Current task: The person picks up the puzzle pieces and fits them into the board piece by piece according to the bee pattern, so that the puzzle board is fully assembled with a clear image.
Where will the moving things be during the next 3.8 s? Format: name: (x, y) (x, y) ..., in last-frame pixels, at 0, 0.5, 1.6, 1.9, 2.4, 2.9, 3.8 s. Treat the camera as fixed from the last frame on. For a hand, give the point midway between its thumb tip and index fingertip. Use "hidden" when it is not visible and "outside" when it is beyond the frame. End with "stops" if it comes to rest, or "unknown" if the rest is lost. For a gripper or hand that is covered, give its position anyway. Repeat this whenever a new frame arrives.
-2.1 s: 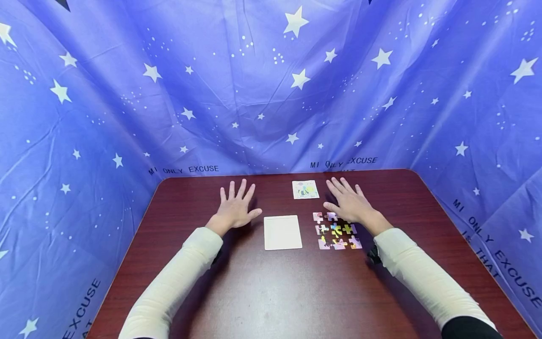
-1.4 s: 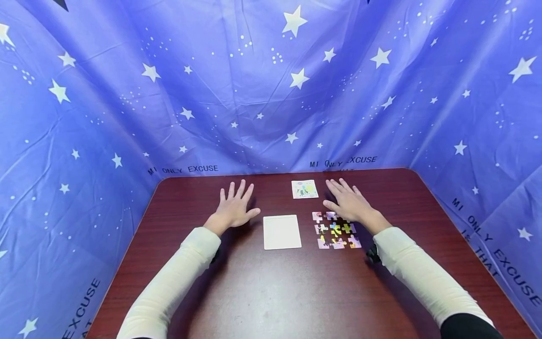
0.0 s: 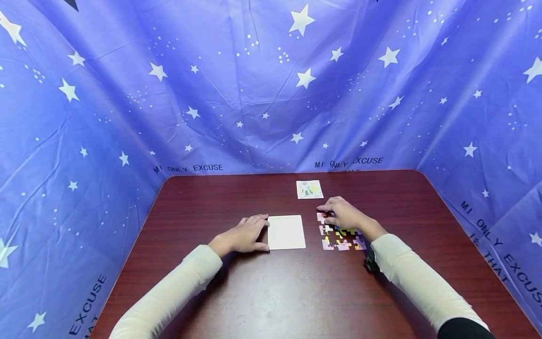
pink corner puzzle piece with red spot: (321, 217) (321, 217) (319, 216) (315, 216) (305, 216) (296, 220) (277, 223)
right hand: (325, 215) (324, 218) (322, 216) (319, 216) (309, 217) (299, 220) (282, 224)

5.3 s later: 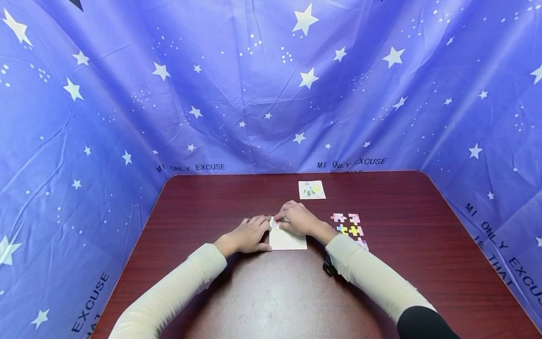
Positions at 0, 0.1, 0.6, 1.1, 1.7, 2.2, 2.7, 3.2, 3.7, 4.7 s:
right hand: (280, 224) (280, 223) (292, 220) (303, 220) (321, 215) (332, 214) (342, 216) (342, 217) (342, 218) (337, 215)

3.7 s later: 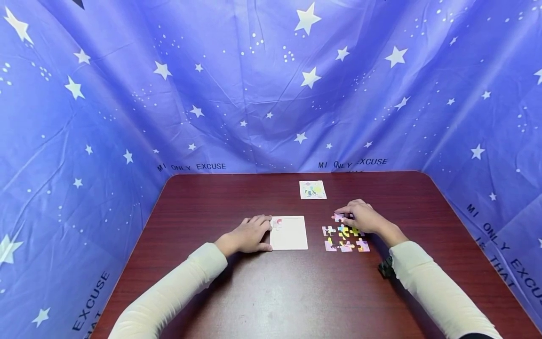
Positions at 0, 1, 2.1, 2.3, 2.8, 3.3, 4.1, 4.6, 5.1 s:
pink edge puzzle piece: (339, 218) (332, 215) (312, 216) (306, 218) (294, 221) (289, 221) stops
right hand: (343, 218) (338, 215) (316, 217) (311, 218) (300, 222) (294, 223) (291, 222) stops

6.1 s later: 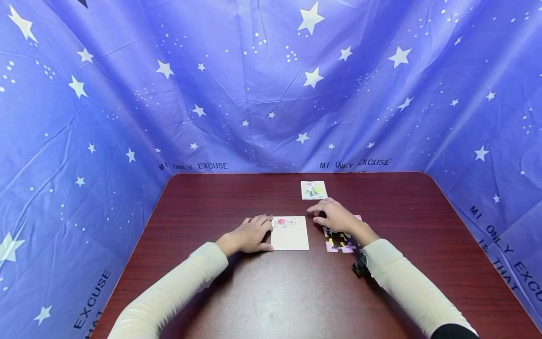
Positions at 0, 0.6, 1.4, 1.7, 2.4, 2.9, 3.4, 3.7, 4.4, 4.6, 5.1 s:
pink corner puzzle piece: (357, 219) (357, 219) (357, 219) (357, 219) (357, 219) (357, 220) (357, 220) (355, 219) (345, 217) (339, 217) (323, 219)
right hand: (315, 216) (335, 214) (352, 213) (358, 214) (362, 220) (361, 220) (361, 221) (360, 220) (350, 218) (344, 218) (327, 220)

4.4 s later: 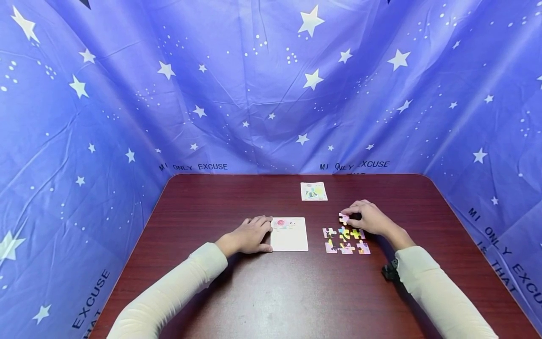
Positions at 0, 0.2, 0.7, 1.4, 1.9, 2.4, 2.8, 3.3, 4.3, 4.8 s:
pink corner puzzle piece: (344, 218) (339, 218) (322, 219) (303, 223) (299, 223) stops
right hand: (349, 219) (343, 219) (326, 221) (306, 224) (302, 224) (301, 225) (299, 226) (299, 225) (319, 222) (327, 225)

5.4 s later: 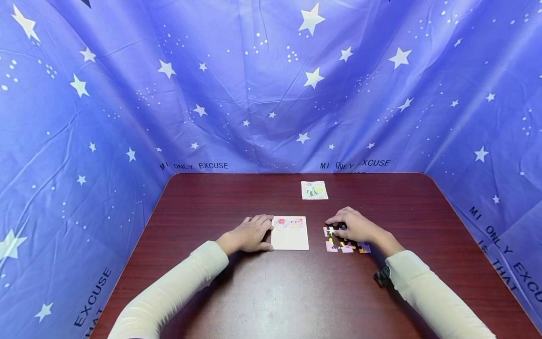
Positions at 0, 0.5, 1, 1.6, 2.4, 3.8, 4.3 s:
pink and white edge puzzle piece: (329, 231) (329, 231) (329, 232) (327, 230) (323, 229) (287, 233) (280, 233)
right hand: (335, 229) (334, 233) (334, 233) (334, 232) (328, 230) (290, 235) (284, 233)

